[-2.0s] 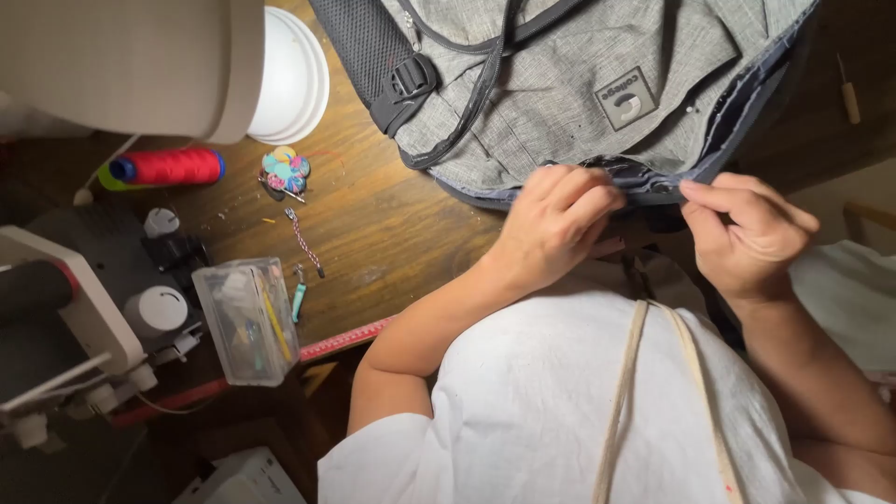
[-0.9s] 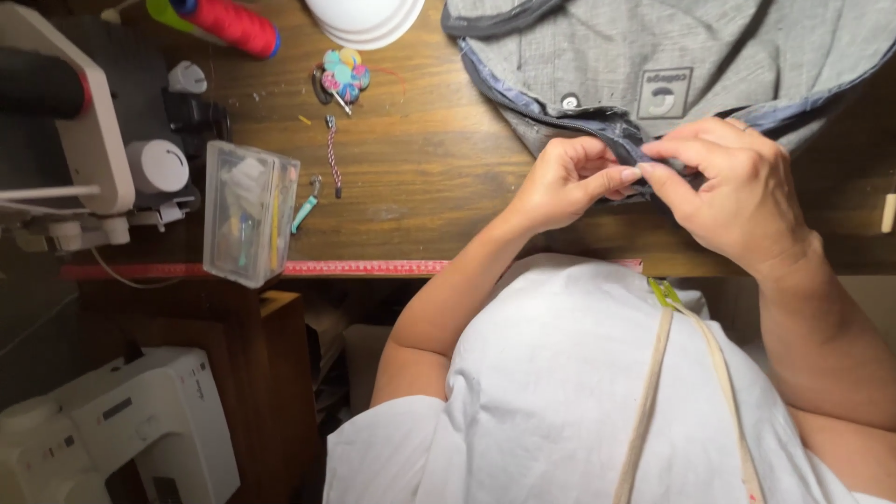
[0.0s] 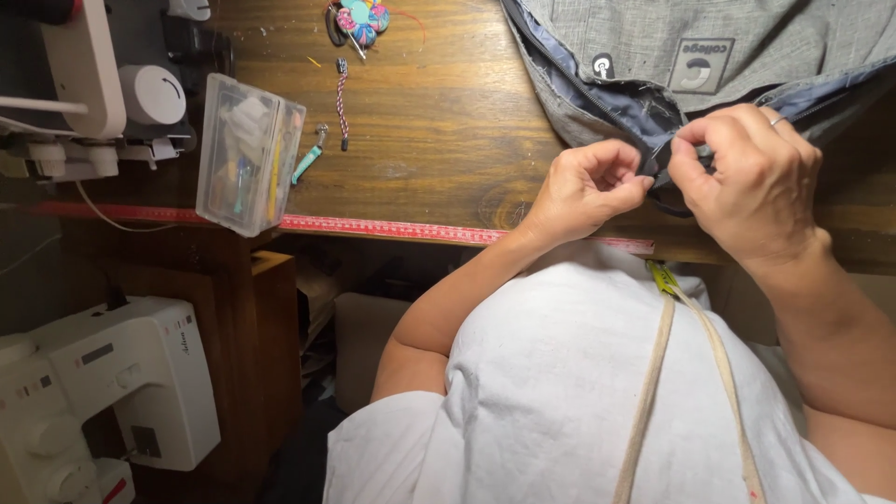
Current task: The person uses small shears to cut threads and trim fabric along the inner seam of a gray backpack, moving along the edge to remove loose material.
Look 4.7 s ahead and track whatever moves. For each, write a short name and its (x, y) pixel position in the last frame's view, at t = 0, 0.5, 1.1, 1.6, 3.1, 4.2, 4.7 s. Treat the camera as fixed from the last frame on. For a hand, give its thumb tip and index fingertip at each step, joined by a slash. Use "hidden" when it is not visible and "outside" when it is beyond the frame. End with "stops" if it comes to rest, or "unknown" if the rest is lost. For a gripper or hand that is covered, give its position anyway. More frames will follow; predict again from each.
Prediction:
gray backpack: (693, 67) (691, 69) (682, 72) (669, 73) (665, 77) (654, 81) (656, 79)
small yellow-green thread shears: (662, 277) (662, 277) (752, 224) (678, 186) (661, 189) (657, 195) (645, 198)
left hand: (649, 183)/(639, 178) (651, 179)/(626, 180) (645, 177)/(626, 193) (636, 181)/(613, 195) (629, 190)/(634, 180) (623, 192)/(635, 177) (603, 155)/(597, 180)

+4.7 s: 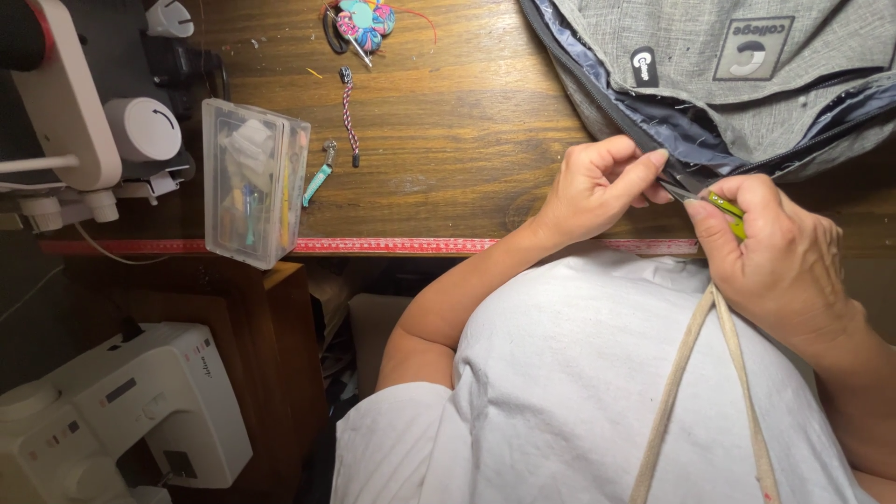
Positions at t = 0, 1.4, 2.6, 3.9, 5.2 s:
gray backpack: (725, 70) (712, 72) (707, 69) (706, 70) (712, 60)
small yellow-green thread shears: (711, 203) (723, 202) (712, 185) (712, 220) (697, 154)
left hand: (663, 160)/(653, 184) (655, 184)/(664, 177) (654, 186)/(667, 171) (651, 193)/(643, 193) (647, 191)/(644, 189)
right hand: (698, 210)/(723, 194) (703, 194)/(730, 193) (724, 177)/(706, 198) (687, 197)/(702, 201) (672, 158)/(682, 125)

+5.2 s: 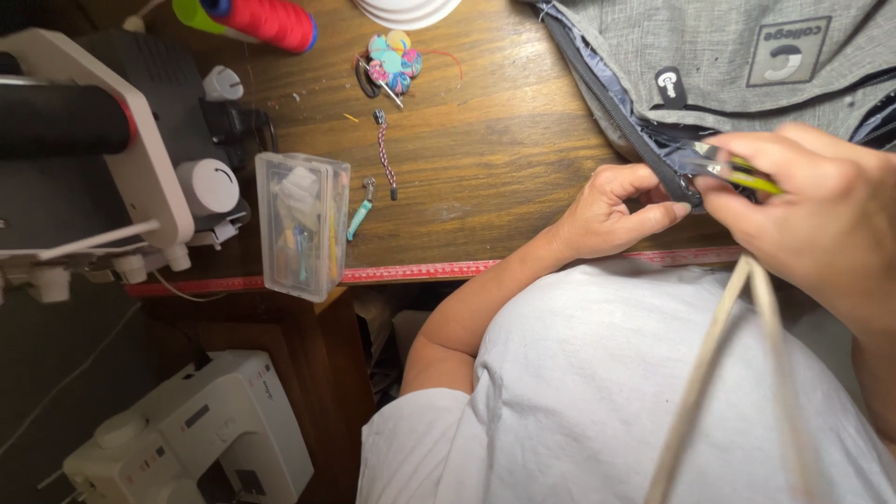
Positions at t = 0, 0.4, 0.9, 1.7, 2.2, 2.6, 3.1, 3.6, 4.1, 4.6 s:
gray backpack: (739, 77) (764, 60) (792, 69) (787, 80) (773, 91) (771, 94) (772, 95) (766, 90) (764, 90) (767, 81)
small yellow-green thread shears: (732, 169) (722, 186) (809, 159) (747, 219) (758, 225) (759, 227) (757, 226) (755, 217) (757, 217) (720, 181)
left hand: (682, 208)/(679, 207) (689, 168)/(664, 188) (706, 199)/(689, 200) (712, 219)/(699, 195) (707, 223)/(692, 195) (707, 223)/(697, 191) (705, 220)/(695, 195) (707, 218)/(698, 191) (706, 210)/(704, 194) (680, 179)/(665, 183)
right hand: (706, 174)/(714, 143) (721, 170)/(713, 157) (777, 140)/(790, 137) (755, 222)/(766, 220) (737, 215)/(763, 213) (735, 218)/(761, 211) (730, 211)/(766, 209) (736, 208)/(761, 202) (738, 201)/(762, 200) (727, 171)/(713, 151)

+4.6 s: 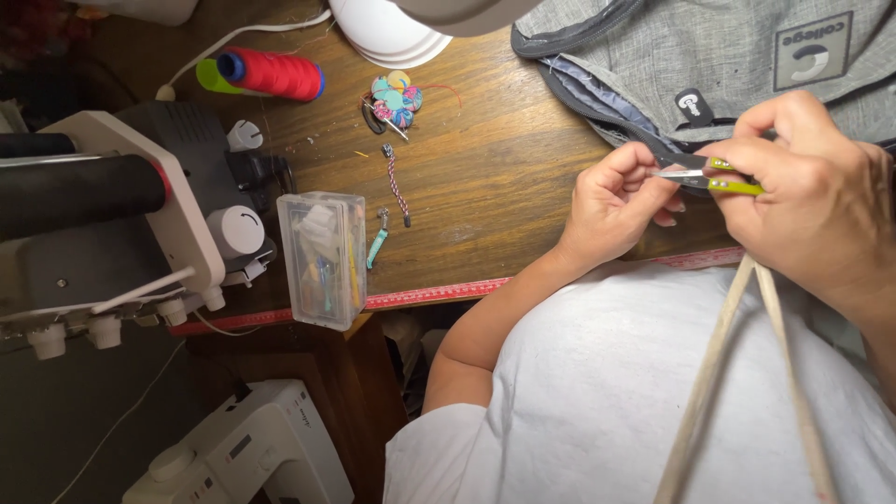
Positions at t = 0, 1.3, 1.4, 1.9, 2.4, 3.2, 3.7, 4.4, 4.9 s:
small yellow-green thread shears: (715, 175) (732, 200) (732, 199) (739, 205) (736, 199) (741, 197) (733, 197) (717, 191) (763, 188)
left hand: (674, 177)/(661, 182) (690, 202)/(675, 181) (688, 203)/(679, 178) (689, 203)/(671, 186) (693, 203)/(676, 186) (672, 178)/(688, 173) (671, 185)/(673, 189) (670, 190)/(674, 195) (674, 195)/(648, 194)
right hand: (721, 165)/(703, 146) (713, 199)/(731, 180) (713, 198)/(730, 179) (716, 200)/(734, 186) (714, 194)/(730, 177) (717, 194)/(739, 170) (711, 197)/(724, 180) (696, 198)/(714, 176) (697, 195)/(730, 157)

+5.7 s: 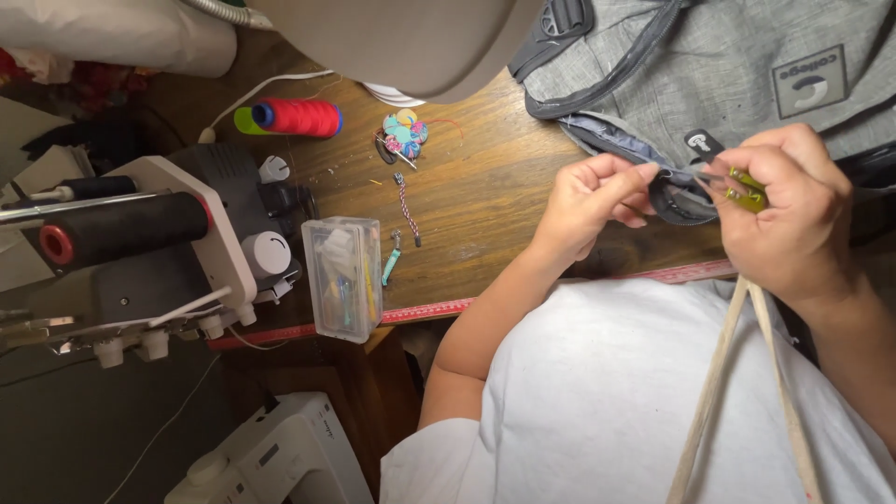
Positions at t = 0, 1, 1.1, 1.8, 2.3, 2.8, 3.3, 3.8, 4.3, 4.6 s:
gray backpack: (742, 87) (716, 111) (710, 113) (701, 122) (695, 126) (695, 124) (696, 123) (697, 122) (695, 122) (702, 124)
small yellow-green thread shears: (735, 188) (676, 225) (672, 226) (668, 227) (673, 229) (671, 229) (666, 234) (662, 227) (669, 238) (662, 230)
left hand: (652, 173)/(644, 186) (629, 207)/(613, 205) (626, 210)/(610, 207) (621, 214)/(610, 210) (620, 212)/(605, 210) (621, 213)/(621, 205) (620, 214)/(615, 208) (621, 214)/(621, 206) (618, 213)/(613, 210) (616, 216)/(621, 207)
right hand: (707, 167)/(719, 161) (657, 226)/(681, 209) (653, 225)/(676, 210) (644, 221)/(666, 209) (648, 213)/(670, 210) (645, 218)/(669, 212) (643, 229)/(666, 216) (642, 221)/(664, 210) (649, 229)/(673, 220) (642, 224)/(664, 214)

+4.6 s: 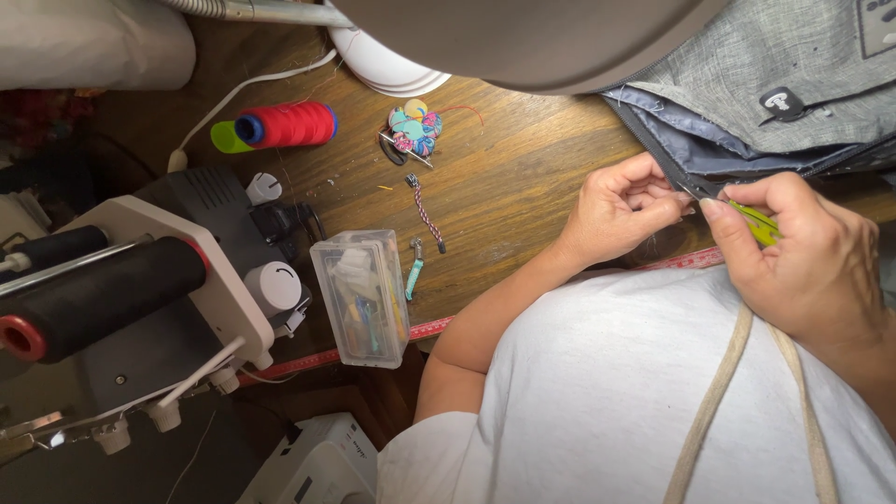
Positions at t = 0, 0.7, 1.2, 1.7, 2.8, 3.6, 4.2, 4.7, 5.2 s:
gray backpack: (784, 87) (781, 87) (780, 86) (798, 65) (798, 93) (787, 98) (782, 98) stops
small yellow-green thread shears: (739, 214) (734, 208) (762, 199) (760, 140) (704, 196) (699, 192) (693, 188) (711, 203) (709, 206)
left hand: (679, 203)/(685, 192) (686, 203)/(683, 194) (683, 196)/(681, 191) (675, 189)/(672, 200) (667, 193)/(634, 203) (668, 196)/(632, 205) (665, 193)/(641, 202) (663, 191)/(650, 193) (662, 190)/(652, 190)
right hand: (714, 210)/(738, 196) (705, 198)/(725, 189) (698, 208)/(735, 150) (767, 125)/(762, 120) (725, 213)/(718, 203) (717, 206)/(720, 198) (709, 202)/(715, 198) (693, 205)/(713, 194) (691, 209)/(711, 190)

